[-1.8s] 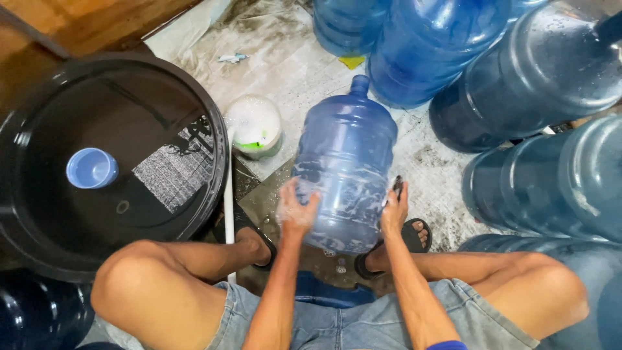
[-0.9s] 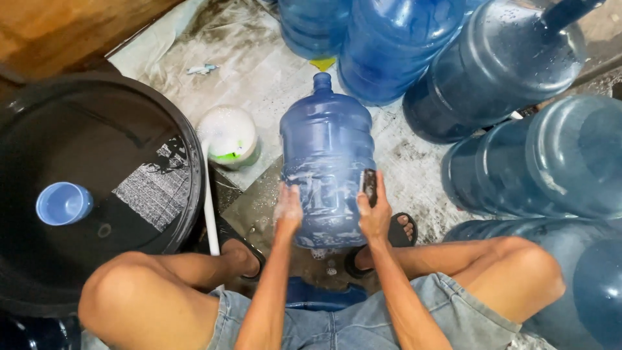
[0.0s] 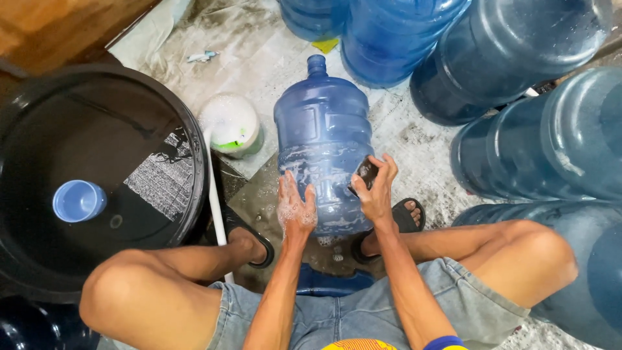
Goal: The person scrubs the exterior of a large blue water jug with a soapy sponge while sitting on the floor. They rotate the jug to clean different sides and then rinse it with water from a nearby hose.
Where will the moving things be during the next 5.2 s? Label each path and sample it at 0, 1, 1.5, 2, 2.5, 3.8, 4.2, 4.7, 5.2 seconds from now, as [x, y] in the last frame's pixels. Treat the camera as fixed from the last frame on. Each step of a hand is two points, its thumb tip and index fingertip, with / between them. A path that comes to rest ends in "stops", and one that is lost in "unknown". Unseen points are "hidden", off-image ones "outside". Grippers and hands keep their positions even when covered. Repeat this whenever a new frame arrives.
large blue water jug: [325, 153] [323, 149] [321, 147] [319, 146] [318, 145] [316, 156] [313, 154] [353, 145] [367, 129]
small black and white scrub brush: [364, 174] [382, 177] [356, 157] [370, 136] [347, 156] [374, 191] [376, 195] [458, 150] [469, 102]
left hand: [310, 185]/[287, 170] [317, 189]/[299, 168] [317, 192]/[297, 167] [321, 193]/[301, 166] [329, 194]/[308, 168] [306, 192]/[286, 169] [272, 175]/[276, 177] [323, 176]/[278, 110] [356, 140]/[362, 130]
right hand: [354, 178]/[369, 156] [365, 173]/[386, 175] [343, 160]/[369, 140] [345, 136]/[371, 130] [329, 159]/[359, 146] [369, 182]/[380, 180] [385, 187]/[371, 183] [477, 163]/[464, 124] [471, 110]/[496, 68]

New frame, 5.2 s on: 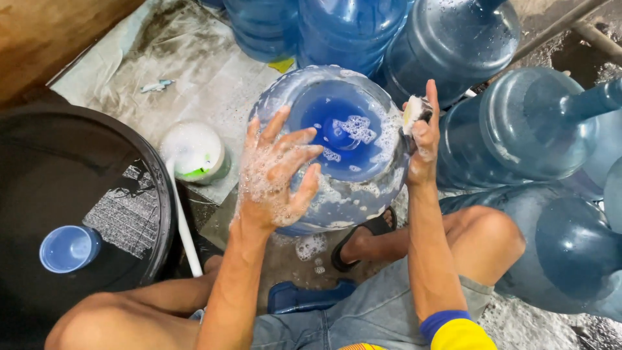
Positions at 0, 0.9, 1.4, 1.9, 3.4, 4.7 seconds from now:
large blue water jug: [328, 149] [318, 131] [331, 143] [312, 138] [327, 161] [278, 157]
small black and white scrub brush: [416, 115] [370, 168] [405, 125] [402, 148] [384, 176] [331, 224]
left hand: [318, 162]/[323, 152] [321, 159]/[327, 146] [341, 187]/[354, 167] [320, 178]/[328, 154] [304, 187]/[320, 184] [290, 199]/[292, 175]
right hand: [419, 122]/[434, 83] [345, 208]/[364, 132] [377, 171]/[393, 112] [373, 188]/[400, 127] [376, 199]/[395, 117] [302, 264]/[323, 184]

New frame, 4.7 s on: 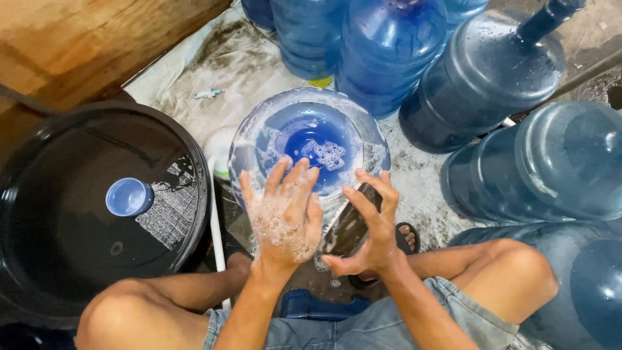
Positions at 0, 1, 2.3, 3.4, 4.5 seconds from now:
large blue water jug: [309, 157] [320, 167] [340, 174] [371, 177] [330, 186]
small black and white scrub brush: [350, 224] [370, 203] [398, 128] hidden [283, 206]
left hand: [316, 195]/[320, 175] [303, 191]/[313, 185] [324, 191]/[310, 192] [267, 207]/[261, 208] [289, 198]/[301, 212]
right hand: [320, 258]/[347, 186] [359, 230]/[367, 149] [372, 143]/[398, 96] [453, 177]/[436, 160] [331, 162]/[329, 141]

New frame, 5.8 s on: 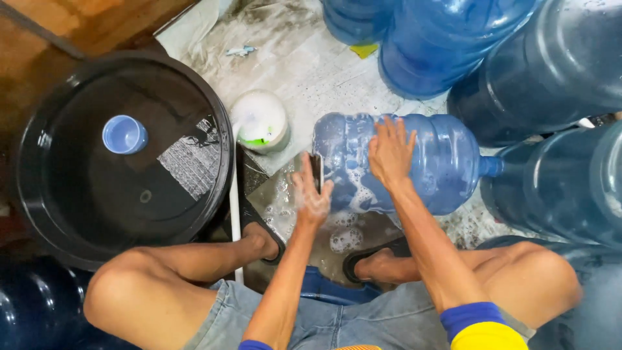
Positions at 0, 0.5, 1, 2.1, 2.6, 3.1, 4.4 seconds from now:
large blue water jug: [398, 163] [407, 164] [403, 152] [401, 155] [401, 160] [401, 162] [383, 171]
small black and white scrub brush: [316, 173] [333, 123] [341, 142] [332, 189] [325, 193] [327, 196] [301, 203]
left hand: [323, 180]/[303, 152] [341, 134]/[326, 109] [346, 152]/[340, 122] [344, 187]/[323, 165] [336, 187]/[316, 165] [344, 193]/[317, 170] [332, 211]/[287, 177]
right hand: [374, 137]/[379, 124] [369, 148]/[375, 128] [372, 137]/[374, 120] [369, 126]/[371, 113] [370, 129]/[371, 117] [370, 140]/[373, 123] [453, 174]/[466, 163]

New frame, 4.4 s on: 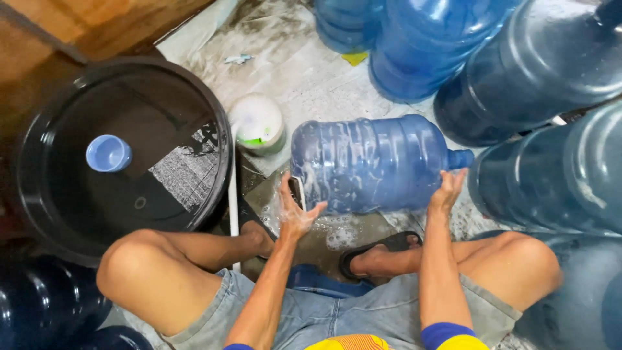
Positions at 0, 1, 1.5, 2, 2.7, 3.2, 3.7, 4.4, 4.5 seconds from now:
large blue water jug: [372, 164] [371, 166] [373, 166] [375, 160] [377, 149] [381, 149] [375, 153] [373, 144] [365, 135]
small black and white scrub brush: [296, 192] [318, 164] [289, 193] [293, 193] [306, 202] [305, 208] stops
left hand: [326, 201]/[283, 169] [323, 159]/[313, 135] [294, 185]/[283, 176] [293, 197]/[292, 199] [305, 197]/[295, 185] [350, 197]/[317, 176] [343, 209]/[317, 186] [327, 165]/[299, 161] [288, 148]/[275, 145]
right hand: [437, 168]/[448, 157] [340, 155]/[337, 138] [340, 152]/[345, 134] [359, 148]/[363, 130] [358, 127]/[360, 115] [359, 122]/[362, 115] [321, 167]/[343, 137] [318, 126]/[328, 111] [318, 146]/[330, 122]

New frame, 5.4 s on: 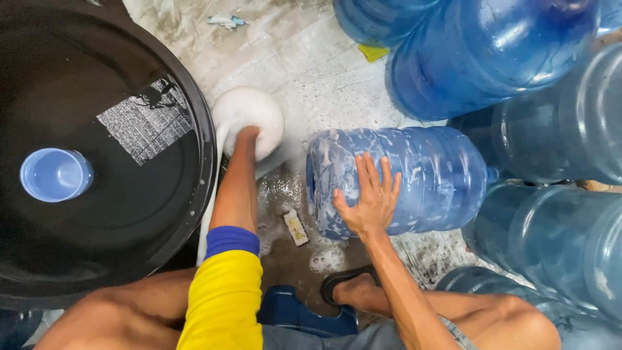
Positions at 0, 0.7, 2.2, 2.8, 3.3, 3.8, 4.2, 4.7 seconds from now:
large blue water jug: [397, 182] [401, 182] [377, 185] [376, 180] [374, 185] [378, 176] [377, 199] [371, 213]
foam-covered sponge: hidden hidden [317, 213] [315, 189] [302, 215] [304, 174] [288, 221] [305, 227]
left hand: [257, 126]/[254, 129] [261, 128]/[253, 127] [309, 181]/[312, 170] [309, 198]/[309, 186] [301, 192]/[296, 190] [299, 177]/[292, 159] [286, 200]/[292, 203] [312, 213]/[302, 201]
right hand: [334, 189]/[356, 157] [334, 187]/[357, 155] [334, 175]/[345, 146] [333, 173]/[346, 143] [330, 177]/[343, 147] [332, 183]/[345, 154] [333, 196]/[347, 166] [322, 204]/[338, 175]

